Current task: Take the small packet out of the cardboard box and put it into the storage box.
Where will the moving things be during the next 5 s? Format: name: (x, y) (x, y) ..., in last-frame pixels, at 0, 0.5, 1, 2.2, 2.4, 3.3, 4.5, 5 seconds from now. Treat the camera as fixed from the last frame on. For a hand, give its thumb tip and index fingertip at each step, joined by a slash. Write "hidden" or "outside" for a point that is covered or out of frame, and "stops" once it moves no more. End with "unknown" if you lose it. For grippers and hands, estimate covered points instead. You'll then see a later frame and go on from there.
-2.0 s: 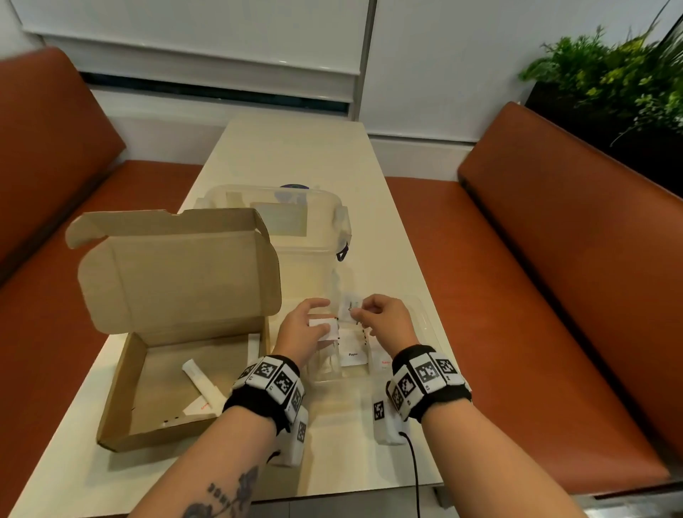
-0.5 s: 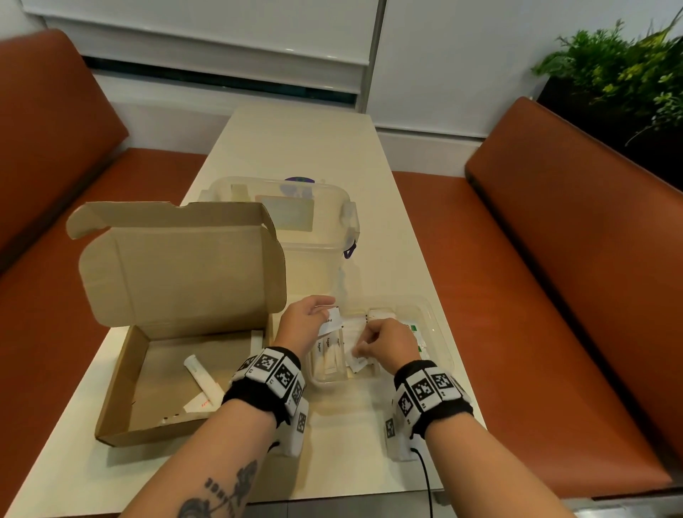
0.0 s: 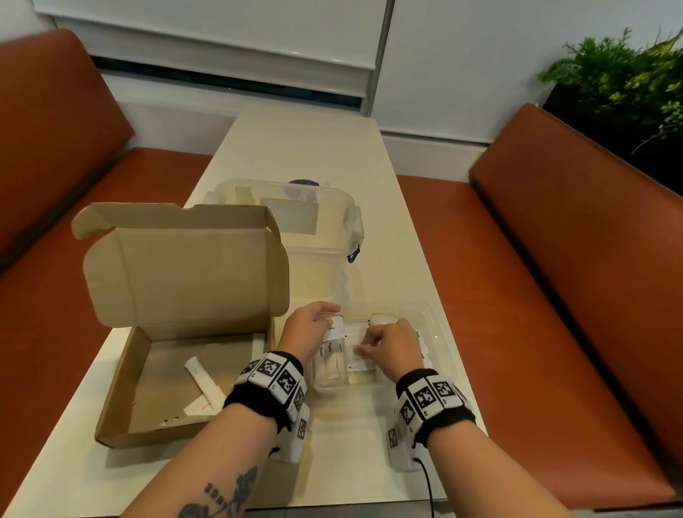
small white pepper packet: (334, 329) (334, 331) (335, 330) (361, 332) (363, 336) hidden hidden hidden
left hand: (327, 319)/(342, 310) (322, 322)/(345, 319) (324, 320)/(343, 312) (357, 318)/(356, 315) (354, 330)/(353, 333) (350, 347)/(352, 341) (156, 338)/(167, 343) (166, 339)/(173, 346)
right hand: (351, 346)/(360, 349) (355, 354)/(363, 350) (353, 361)/(368, 339) (363, 331)/(361, 325) (365, 337)/(370, 330) (366, 351)/(364, 353) (189, 420)/(180, 389) (205, 413)/(193, 401)

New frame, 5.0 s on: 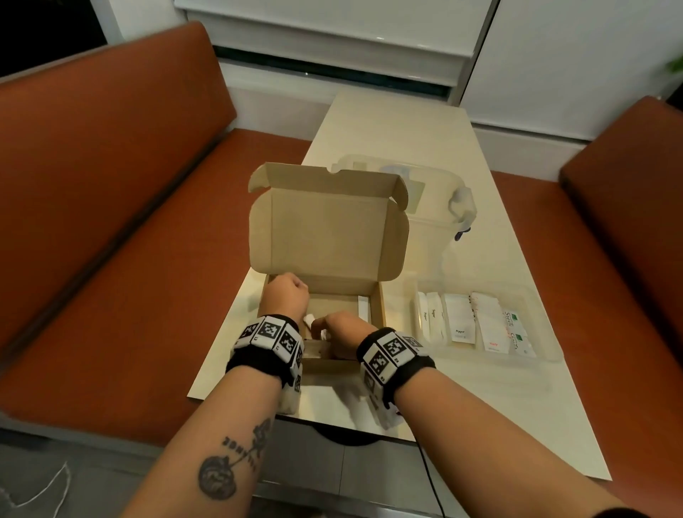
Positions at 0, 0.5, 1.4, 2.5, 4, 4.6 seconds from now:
bunch of white packets and stick sachets: (314, 325) (341, 284) (344, 284) (315, 284) (304, 291) (307, 302)
left hand: (299, 284)/(303, 290) (307, 259)/(322, 303) (323, 288)/(332, 288) (323, 278)/(328, 270) (311, 284)/(308, 272) (314, 296)/(311, 282)
right hand: (327, 349)/(315, 338) (342, 302)/(346, 293) (346, 289)/(341, 291) (348, 320)/(345, 313) (343, 311)/(349, 302) (346, 307)/(354, 309)

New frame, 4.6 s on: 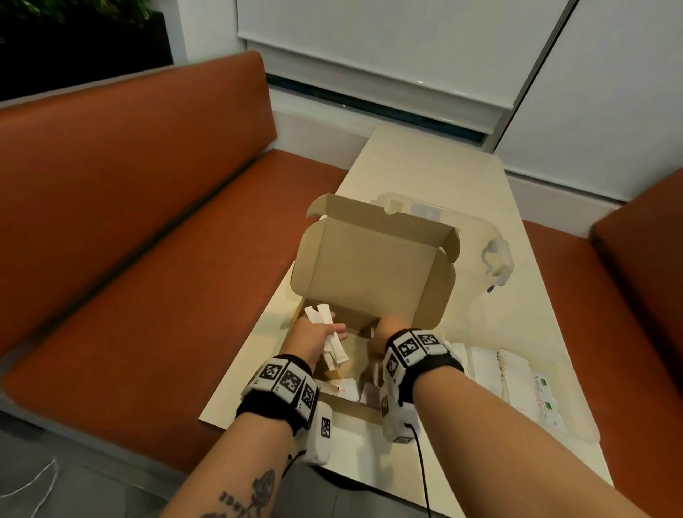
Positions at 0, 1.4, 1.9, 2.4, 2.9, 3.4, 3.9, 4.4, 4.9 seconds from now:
bunch of white packets and stick sachets: (328, 334) (337, 331) (336, 332) (339, 341) (330, 333) (318, 324) (321, 328) (346, 333) (433, 357)
small white pepper packet: hidden hidden hidden hidden hidden hidden hidden (371, 329) (455, 352)
left hand: (339, 331)/(337, 316) (340, 314)/(345, 314) (338, 315)/(343, 316) (342, 317)/(345, 317) (334, 323)/(335, 312) (320, 315)/(321, 305) (321, 316)/(322, 306) (344, 322)/(348, 311) (434, 341)/(442, 338)
right hand: (369, 347)/(377, 349) (361, 380)/(364, 376) (369, 375)/(369, 361) (361, 336)/(357, 332) (353, 348)/(356, 349) (332, 383)/(327, 363) (338, 380)/(332, 375) (372, 338)/(378, 331) (456, 366)/(463, 359)

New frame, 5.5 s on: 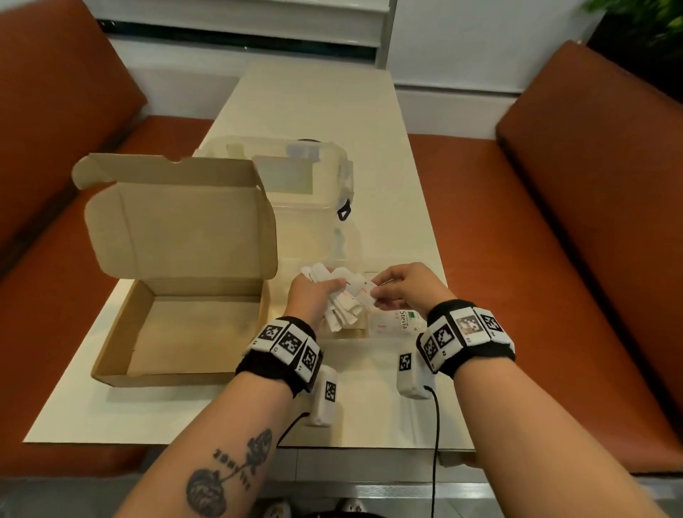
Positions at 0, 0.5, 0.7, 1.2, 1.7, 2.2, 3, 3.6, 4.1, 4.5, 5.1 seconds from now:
bunch of white packets and stick sachets: (338, 297) (352, 302) (355, 301) (347, 296) (344, 292) (343, 294) (342, 293) (324, 285) (323, 290) (326, 295) (335, 293)
small white packet with red print: (362, 288) (381, 277) (378, 275) (370, 287) (383, 316) (379, 318) hidden hidden hidden hidden hidden
small white pepper packet: hidden hidden hidden hidden hidden hidden (361, 268) (351, 293) (349, 310) hidden hidden
left hand: (344, 285)/(343, 275) (359, 290)/(361, 279) (366, 287)/(366, 278) (356, 287)/(352, 273) (351, 277)/(345, 268) (352, 280)/(345, 271) (357, 287)/(356, 276) (330, 271)/(330, 266) (332, 277)/(330, 271) (336, 275)/(331, 276) (331, 259)/(337, 269)
right hand: (373, 297)/(372, 289) (386, 293)/(391, 272) (379, 292)/(388, 276) (374, 283)/(376, 279) (387, 323)/(395, 315) (381, 325)/(393, 316) (370, 275)/(378, 271) (362, 292)/(359, 291) (354, 304)/(351, 299) (350, 304)/(355, 295) (350, 285)/(356, 288)

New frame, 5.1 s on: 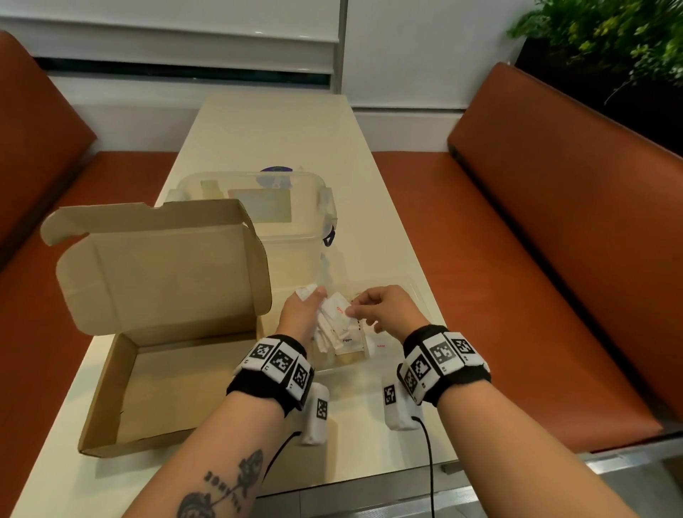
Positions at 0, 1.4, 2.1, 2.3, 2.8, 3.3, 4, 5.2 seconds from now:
bunch of white packets and stick sachets: (331, 319) (337, 320) (333, 321) (337, 323) (324, 315) (297, 314) (295, 311) (309, 303)
small white packet with red print: (339, 310) (379, 338) (375, 340) (374, 340) hidden hidden hidden hidden
white stick sachet: hidden hidden hidden hidden (333, 307) (344, 296) (339, 313) (331, 306)
left hand: (323, 286)/(329, 295) (341, 289)/(347, 295) (340, 293)/(345, 298) (336, 288)/(345, 299) (320, 288)/(328, 290) (305, 301)/(313, 297) (303, 284)/(313, 283) (300, 273)/(319, 282)
right hand: (346, 310)/(353, 312) (385, 339)/(390, 337) (381, 346)/(390, 335) (374, 340)/(386, 333) (336, 313)/(345, 312) (346, 284)/(353, 273) (335, 300)/(340, 297) (305, 310)/(315, 300)

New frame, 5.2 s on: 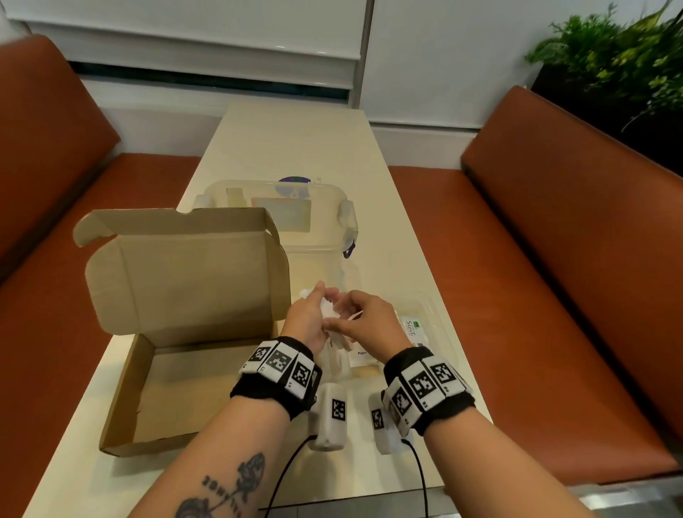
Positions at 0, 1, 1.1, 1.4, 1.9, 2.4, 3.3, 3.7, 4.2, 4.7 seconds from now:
bunch of white packets and stick sachets: (328, 314) (325, 315) (328, 313) (322, 307) (310, 298) (315, 303) (355, 323) (354, 302) (318, 298) (318, 303)
white stick sachet: (349, 318) (356, 301) (357, 304) (352, 319) (334, 347) (332, 351) hidden hidden hidden hidden
small white pepper packet: hidden hidden hidden hidden hidden hidden (370, 308) (382, 326) (363, 330) (356, 342)
left hand: (320, 283)/(339, 293) (333, 306)/(338, 297) (336, 295)/(343, 294) (335, 293)/(339, 299) (322, 288)/(332, 290) (325, 292)/(333, 293) (378, 313)/(381, 316) (376, 311)/(373, 315) (329, 283)/(340, 297) (327, 288)/(341, 304)
right hand: (324, 320)/(334, 312) (371, 304)/(361, 302) (365, 300)/(358, 306) (349, 309)/(349, 319) (343, 332)/(337, 331) (343, 329)/(333, 321) (380, 307)/(380, 308) (385, 308)/(381, 306) (369, 331)/(367, 327) (369, 340)/(361, 343)

